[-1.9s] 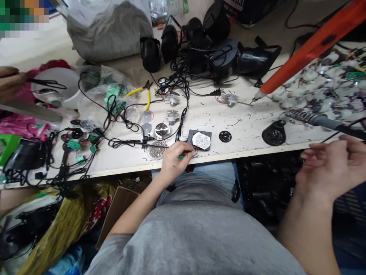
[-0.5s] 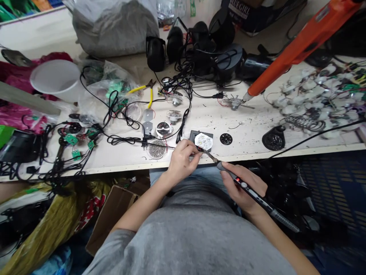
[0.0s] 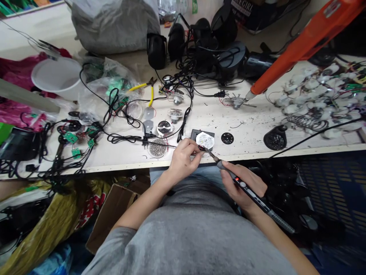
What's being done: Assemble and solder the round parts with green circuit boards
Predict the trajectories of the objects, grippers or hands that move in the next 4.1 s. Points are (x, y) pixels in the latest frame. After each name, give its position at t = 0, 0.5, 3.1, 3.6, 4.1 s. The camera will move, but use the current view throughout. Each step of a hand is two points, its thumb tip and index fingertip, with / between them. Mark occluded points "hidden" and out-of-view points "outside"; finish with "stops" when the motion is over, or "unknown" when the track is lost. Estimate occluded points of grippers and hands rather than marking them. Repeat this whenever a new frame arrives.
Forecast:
grey and black soldering iron: (244, 186) (242, 185) outside (327, 207) (289, 177)
left hand: (202, 151)/(200, 154) (201, 151)/(199, 154) (349, 113)/(311, 116) (177, 149)/(181, 141) (200, 144)/(196, 141)
right hand: (223, 168)/(222, 162) (221, 169)/(221, 160) (341, 223)/(365, 222) unknown

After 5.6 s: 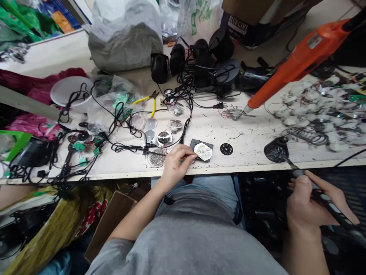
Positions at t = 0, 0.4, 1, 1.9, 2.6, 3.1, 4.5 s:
grey and black soldering iron: hidden hidden (236, 203) (231, 196) (240, 202) (250, 205) (247, 209)
left hand: (195, 154)/(196, 157) (196, 159)/(197, 162) (195, 159)/(196, 161) (194, 159)/(196, 161) (195, 159)/(197, 161) (193, 157)/(189, 152) (195, 158)/(197, 154)

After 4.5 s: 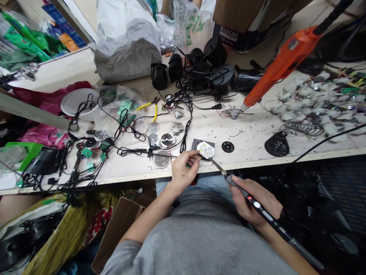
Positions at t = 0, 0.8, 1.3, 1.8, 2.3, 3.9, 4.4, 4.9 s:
grey and black soldering iron: (252, 200) (237, 194) (236, 193) (236, 193) (236, 195) hidden (347, 148) (347, 148)
left hand: (198, 157)/(200, 153) (199, 157)/(199, 152) (199, 157)/(200, 153) (199, 157)/(201, 153) (199, 157)/(200, 153) (220, 147)/(230, 142) stops
right hand: (233, 183)/(231, 177) (221, 178)/(218, 171) (220, 178)/(219, 168) (221, 177)/(219, 172) (221, 179)/(219, 172) unknown

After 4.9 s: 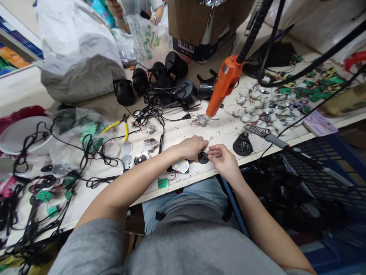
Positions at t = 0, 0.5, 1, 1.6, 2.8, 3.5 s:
black perforated disc: (203, 157) (207, 149) (208, 148) (205, 155) (163, 159) (154, 162)
orange electric screwdriver: (224, 86) (224, 86) (224, 86) (224, 86) (223, 83) (217, 111)
left hand: (196, 158)/(202, 152) (201, 155)/(207, 144) (198, 155)/(200, 140) (189, 159)/(190, 144) (168, 164)/(160, 152) (159, 170)/(152, 157)
right hand: (209, 155)/(209, 150) (212, 151)/(212, 145) (216, 146)/(222, 141) (216, 153)/(223, 147) (206, 107)/(225, 82) (234, 114)/(205, 98)

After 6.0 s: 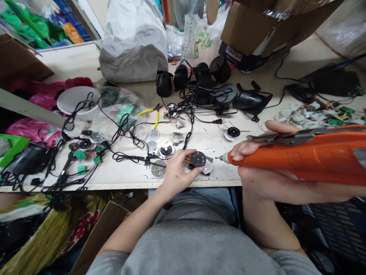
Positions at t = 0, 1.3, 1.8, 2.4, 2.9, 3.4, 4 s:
white round LED module: (206, 167) (203, 168) (203, 167) (203, 167) (203, 165) (204, 164) (194, 152)
black perforated disc: (198, 159) (205, 166) (205, 165) (206, 165) (206, 165) (207, 162) hidden
green circuit board with black power cord: hidden hidden hidden hidden (180, 178) (183, 176) (157, 159)
orange electric screwdriver: (303, 155) (273, 153) (266, 154) (274, 147) (260, 118) stops
left hand: (203, 168)/(197, 152) (206, 172)/(207, 160) (208, 173)/(205, 157) (209, 174)/(206, 156) (166, 167)/(167, 162) (162, 166)/(165, 167) (109, 144)/(116, 141)
right hand: outside/(264, 120) (302, 186)/(230, 135) (292, 183)/(220, 146) (305, 170)/(230, 128) (226, 164)/(240, 148) (202, 171)/(213, 154) (187, 156)/(198, 141)

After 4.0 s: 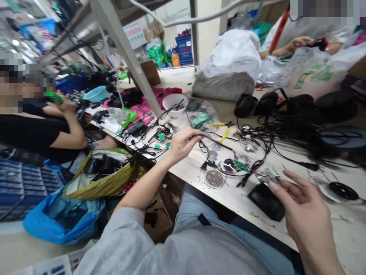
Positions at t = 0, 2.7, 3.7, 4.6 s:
green circuit board with black power cord: (240, 166) (119, 131) hidden hidden
left hand: (202, 136)/(204, 136) (126, 120)/(118, 122) (199, 158)/(202, 158) (197, 153)/(199, 152)
right hand: (266, 179)/(282, 172) (220, 186)/(221, 192) (255, 149)/(252, 149) (244, 158)/(241, 148)

